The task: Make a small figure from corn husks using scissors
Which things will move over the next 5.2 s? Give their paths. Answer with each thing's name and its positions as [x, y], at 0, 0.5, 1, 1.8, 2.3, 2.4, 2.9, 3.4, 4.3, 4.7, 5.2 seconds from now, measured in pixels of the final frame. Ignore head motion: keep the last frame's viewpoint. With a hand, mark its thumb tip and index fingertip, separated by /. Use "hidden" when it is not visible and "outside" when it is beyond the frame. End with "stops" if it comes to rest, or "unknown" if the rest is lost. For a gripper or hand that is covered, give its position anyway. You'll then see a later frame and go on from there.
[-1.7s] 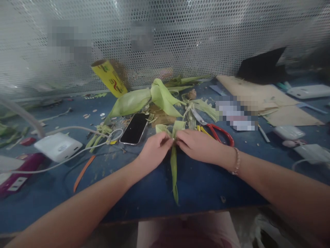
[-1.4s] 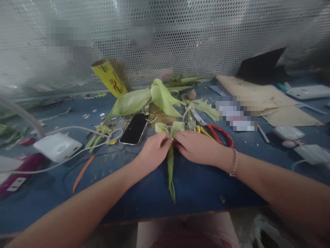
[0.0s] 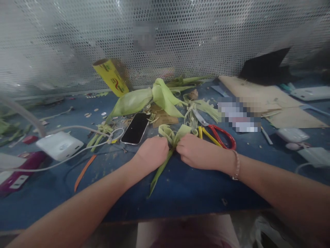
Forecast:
tied corn husk figure: [172, 143] [174, 140] [175, 132] [176, 148] [172, 140] [170, 137] [169, 130] [154, 111] [148, 112] [150, 114] [152, 115]
red and yellow handled scissors: [209, 130] [209, 130] [209, 130] [204, 128] [204, 129] [205, 128] [211, 113] [192, 134] [188, 128] stops
left hand: [164, 145]/[163, 153] [158, 125]/[160, 131] [151, 119]/[152, 120] [196, 167]/[171, 168] [173, 157]/[167, 158] [168, 154]/[164, 155] [163, 142]/[162, 145] [159, 125]/[155, 127] [152, 127]/[148, 128] [156, 127]/[153, 130] [156, 127]/[153, 130]
right hand: [180, 156]/[182, 156] [181, 150]/[185, 154] [187, 139]/[187, 147] [207, 134]/[210, 133] [211, 134]/[209, 124] [211, 134]/[209, 124] [214, 119]/[216, 115] [196, 141]/[190, 120] [193, 136]/[187, 118] [192, 137]/[186, 119] [193, 136]/[189, 118]

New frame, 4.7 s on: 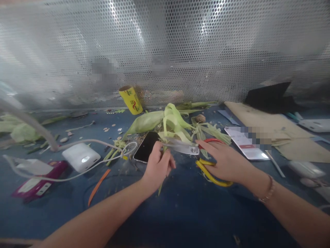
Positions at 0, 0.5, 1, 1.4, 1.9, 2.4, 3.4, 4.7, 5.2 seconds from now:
red and yellow handled scissors: [198, 151] [199, 150] [204, 150] [200, 150] [200, 148] [197, 152] [201, 158] [201, 157] [214, 142]
left hand: [171, 149]/[167, 151] [170, 148]/[168, 151] [164, 145]/[159, 135] [165, 150]/[160, 138] [164, 150]/[161, 136] [168, 152]/[166, 135] [171, 155]/[174, 137] [169, 152]/[164, 134] unknown
right hand: [202, 161]/[196, 142] [204, 159]/[199, 141] [208, 157]/[202, 139] [207, 155]/[201, 138] [205, 155]/[202, 137] [202, 161]/[198, 142] [201, 167]/[197, 156] [199, 163]/[200, 160] [214, 149]/[219, 147]

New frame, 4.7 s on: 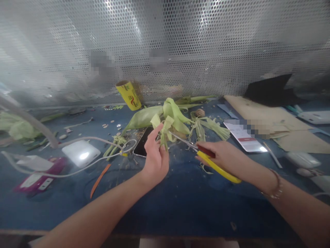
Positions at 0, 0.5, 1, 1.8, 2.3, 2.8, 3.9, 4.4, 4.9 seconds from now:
tied corn husk figure: [164, 131] hidden hidden [186, 138] [196, 135] [179, 158] [174, 150] [170, 160] [186, 172]
red and yellow handled scissors: [199, 149] [212, 135] [234, 175] [226, 153] stops
right hand: [198, 156]/[199, 153] [212, 142]/[217, 140] [200, 152]/[200, 146] [193, 151]/[186, 146] [192, 147]/[189, 145] [184, 166]/[184, 165] [191, 179]/[183, 176] [198, 176]/[185, 167] [190, 185]/[193, 193]

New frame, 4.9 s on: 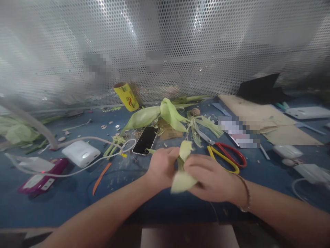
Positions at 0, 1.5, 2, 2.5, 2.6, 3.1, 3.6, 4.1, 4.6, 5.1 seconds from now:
tied corn husk figure: [182, 165] [180, 167] [172, 162] [172, 150] [172, 150] [173, 150] [173, 154] [174, 150] stops
left hand: [185, 165]/[178, 163] [176, 155]/[175, 154] [167, 152]/[179, 148] [165, 139]/[172, 135] [166, 138]/[171, 134] [169, 138]/[173, 137] [170, 137]/[172, 138] [167, 143]/[170, 134] [171, 148]/[173, 136] [180, 148]/[178, 141]
right hand: [185, 175]/[188, 182] [188, 178]/[206, 186] [178, 172]/[188, 176] [184, 153]/[183, 150] [184, 152]/[183, 150] [195, 157]/[180, 157] [182, 172]/[175, 168] [187, 159]/[186, 164] [185, 153]/[183, 146] [183, 154]/[178, 143]

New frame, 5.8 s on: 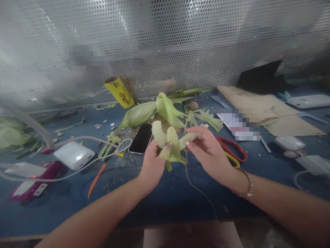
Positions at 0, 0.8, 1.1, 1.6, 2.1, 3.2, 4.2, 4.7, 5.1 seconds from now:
tied corn husk figure: [171, 146] [174, 149] [175, 148] [176, 150] [176, 150] [178, 152] [174, 160] [194, 201] [194, 204]
left hand: [171, 144]/[171, 136] [182, 152]/[178, 149] [181, 152]/[180, 147] [176, 151]/[180, 145] [181, 149]/[184, 146] [179, 150]/[178, 143] [176, 149]/[181, 155] [200, 200]/[210, 203] [200, 209]/[206, 204]
right hand: [187, 144]/[186, 134] [178, 148]/[176, 141] [179, 152]/[179, 139] [179, 154]/[176, 135] [181, 158]/[175, 138] [179, 147]/[178, 139] [188, 160]/[177, 163] [169, 150]/[161, 156] unknown

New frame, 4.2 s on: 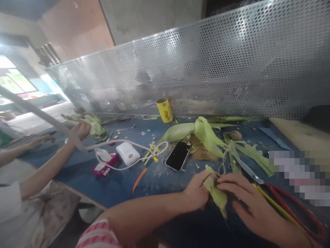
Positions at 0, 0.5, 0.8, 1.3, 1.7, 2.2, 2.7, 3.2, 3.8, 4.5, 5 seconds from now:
tied corn husk figure: [215, 188] [238, 244] outside [231, 234] [232, 233] [231, 231] [231, 232] [231, 232] [228, 229] [207, 170] [213, 178]
small corn husk flower with stem: [154, 148] [154, 148] [154, 148] [157, 143] [160, 138] [165, 132] [173, 125] [173, 122] [162, 133] [157, 146] [157, 146]
left hand: [220, 178]/[222, 185] [248, 247]/outside outside [234, 242]/[244, 234] [233, 240]/[244, 236] [234, 239]/[245, 235] [235, 238]/[245, 237] [236, 240]/[247, 241] [235, 232]/[246, 239] [209, 161]/[208, 169] [217, 169]/[215, 176]
right hand: [231, 194]/[219, 192] [208, 174]/[199, 177] unknown

